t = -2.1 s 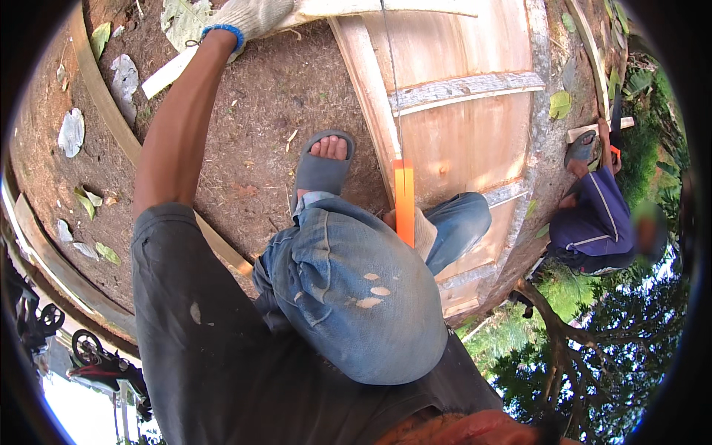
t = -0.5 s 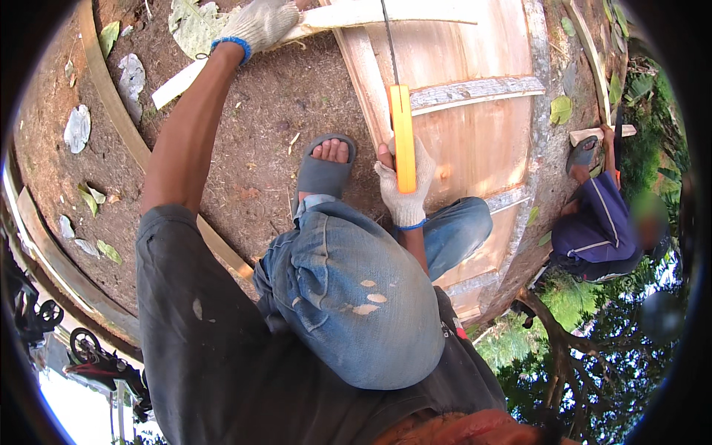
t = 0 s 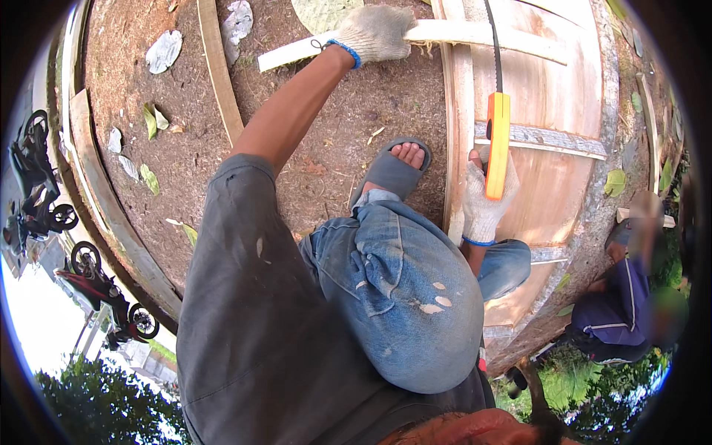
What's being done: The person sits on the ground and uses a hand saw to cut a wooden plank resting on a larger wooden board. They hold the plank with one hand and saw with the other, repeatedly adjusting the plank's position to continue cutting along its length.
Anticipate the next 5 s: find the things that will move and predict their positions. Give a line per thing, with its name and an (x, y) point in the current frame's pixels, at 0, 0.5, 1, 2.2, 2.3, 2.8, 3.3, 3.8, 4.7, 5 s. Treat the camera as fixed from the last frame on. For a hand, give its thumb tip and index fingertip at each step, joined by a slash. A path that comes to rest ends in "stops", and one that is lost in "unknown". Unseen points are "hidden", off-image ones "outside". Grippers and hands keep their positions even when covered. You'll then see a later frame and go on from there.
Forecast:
hand saw with orange handle: (500, 106) (482, 218) (479, 200) (488, 74) (488, 75) (489, 64) (489, 63) (486, 78) (481, 148) (478, 142)
short wooden plank with gray bark: (417, 31) (415, 24) (415, 26) (430, 13) (419, 11) (416, 8) (419, 7) (417, 4) (431, 23) (422, 23)
left hand: (409, 40)/(390, 28) (400, 35)/(388, 28) (398, 33)/(390, 28) (401, 33)/(392, 17) (399, 34)/(392, 18) (403, 31)/(397, 15) (401, 29)/(397, 17) (401, 29)/(395, 14) (407, 36)/(399, 32) (414, 30)/(383, 16)
right hand: (470, 149)/(479, 152) (456, 237)/(464, 239) (452, 225)/(463, 222) (458, 133)/(467, 139) (461, 140)/(472, 145) (463, 126)/(474, 125) (465, 126)/(473, 126) (462, 143)/(471, 140) (446, 195)/(462, 193) (443, 188)/(459, 186)

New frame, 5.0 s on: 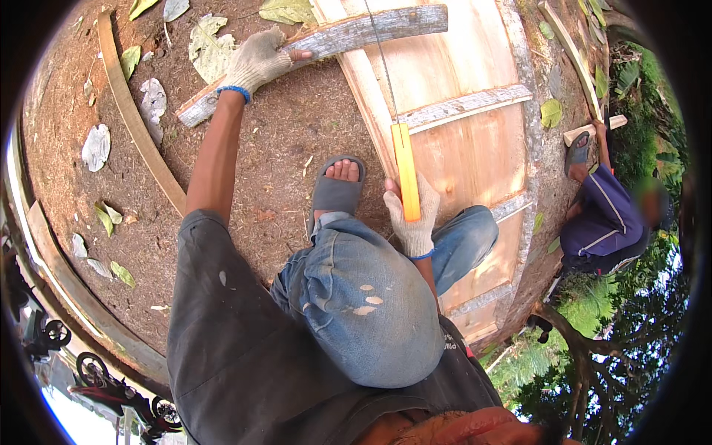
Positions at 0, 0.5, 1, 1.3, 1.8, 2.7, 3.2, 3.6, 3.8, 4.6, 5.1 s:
hand saw with orange handle: (400, 136) (410, 197) (403, 203) (387, 76) (387, 84) (385, 60) (379, 60) (384, 93) (391, 138) (387, 55) (380, 43)
short wooden plank with gray bark: (315, 44) (310, 50) (311, 52) (309, 48) (308, 47) (310, 40) (309, 38) (306, 37) (302, 36) (306, 28) (300, 27)
left hand: (309, 55)/(279, 51) (295, 35)/(275, 57) (292, 31)/(277, 52) (293, 28)/(279, 51) (286, 23)/(274, 47) (294, 22)/(275, 43) (296, 25)/(278, 39) (294, 23)/(276, 40) (295, 21)/(277, 34) (292, 20)/(275, 32) (296, 19)/(281, 45)
right hand: (383, 191)/(397, 183) (394, 240)/(405, 236) (392, 228)/(400, 228) (379, 130)/(388, 135) (376, 145)/(385, 145) (375, 126)/(385, 125) (378, 124)/(384, 122) (373, 151)/(384, 149) (379, 190)/(390, 181) (374, 125)/(389, 121) (372, 104)/(384, 101)

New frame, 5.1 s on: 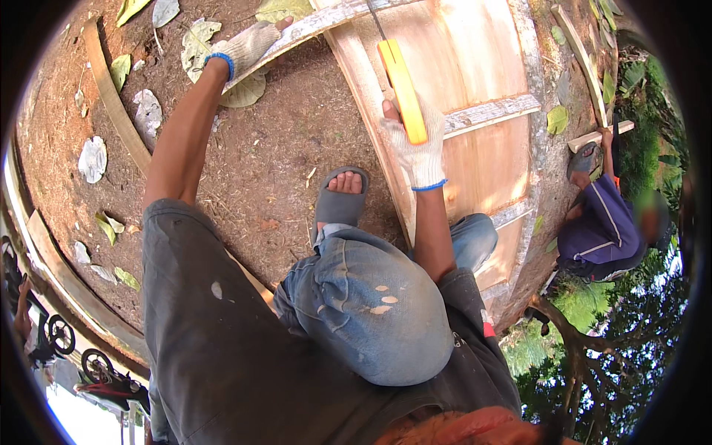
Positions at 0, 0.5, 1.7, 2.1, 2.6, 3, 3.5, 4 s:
hand saw with orange handle: (390, 53) (371, 32) (403, 86) (400, 101) (385, 110) (340, 119) (356, 89) (369, 124)
short wooden plank with gray bark: (303, 29) (306, 23) (331, 61) (312, 68) (316, 72) (285, 82) (275, 43) (290, 64)
left hand: (299, 22)/(283, 47) (304, 43)/(282, 16) (313, 82)/(302, 69) (313, 90)/(304, 76) (296, 95)/(287, 77) (268, 101)/(279, 82) (265, 64)/(259, 53) (286, 84)/(270, 53)
right hand: (379, 120)/(392, 116) (352, 88)/(369, 83) (376, 133)/(384, 132) (380, 129)/(387, 132) (366, 156)/(376, 154) (332, 174)/(345, 159) (338, 145)/(353, 134) (358, 176)/(366, 165)

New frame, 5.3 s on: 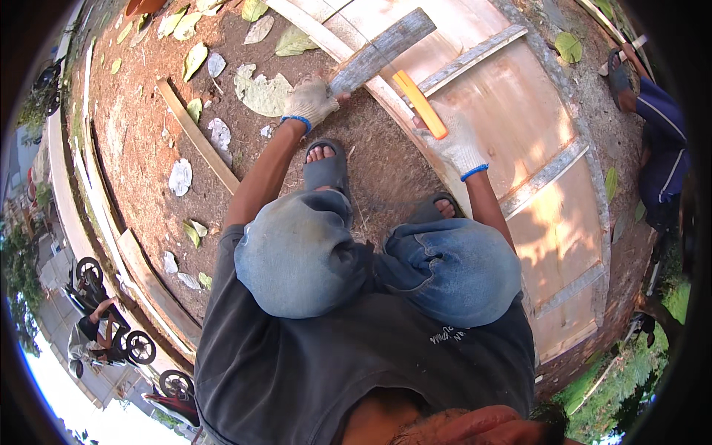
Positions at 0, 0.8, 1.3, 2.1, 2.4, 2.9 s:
hand saw with orange handle: (404, 81) (403, 84) (460, 160) (426, 120) (421, 113) (408, 89)
short wooden plank with gray bark: (347, 80) (344, 78) (358, 73) (375, 95) (372, 91) (360, 72)
left hand: (348, 99)/(321, 74) (362, 78)/(325, 79) (373, 77)/(338, 85) (389, 102)/(352, 103) (389, 99)/(352, 100) (371, 72)/(336, 81)
right hand: (413, 121)/(420, 111) (406, 124)/(416, 116) (444, 187)/(448, 186) (423, 160)/(429, 154) (417, 139)/(424, 140) (406, 132)/(418, 134)

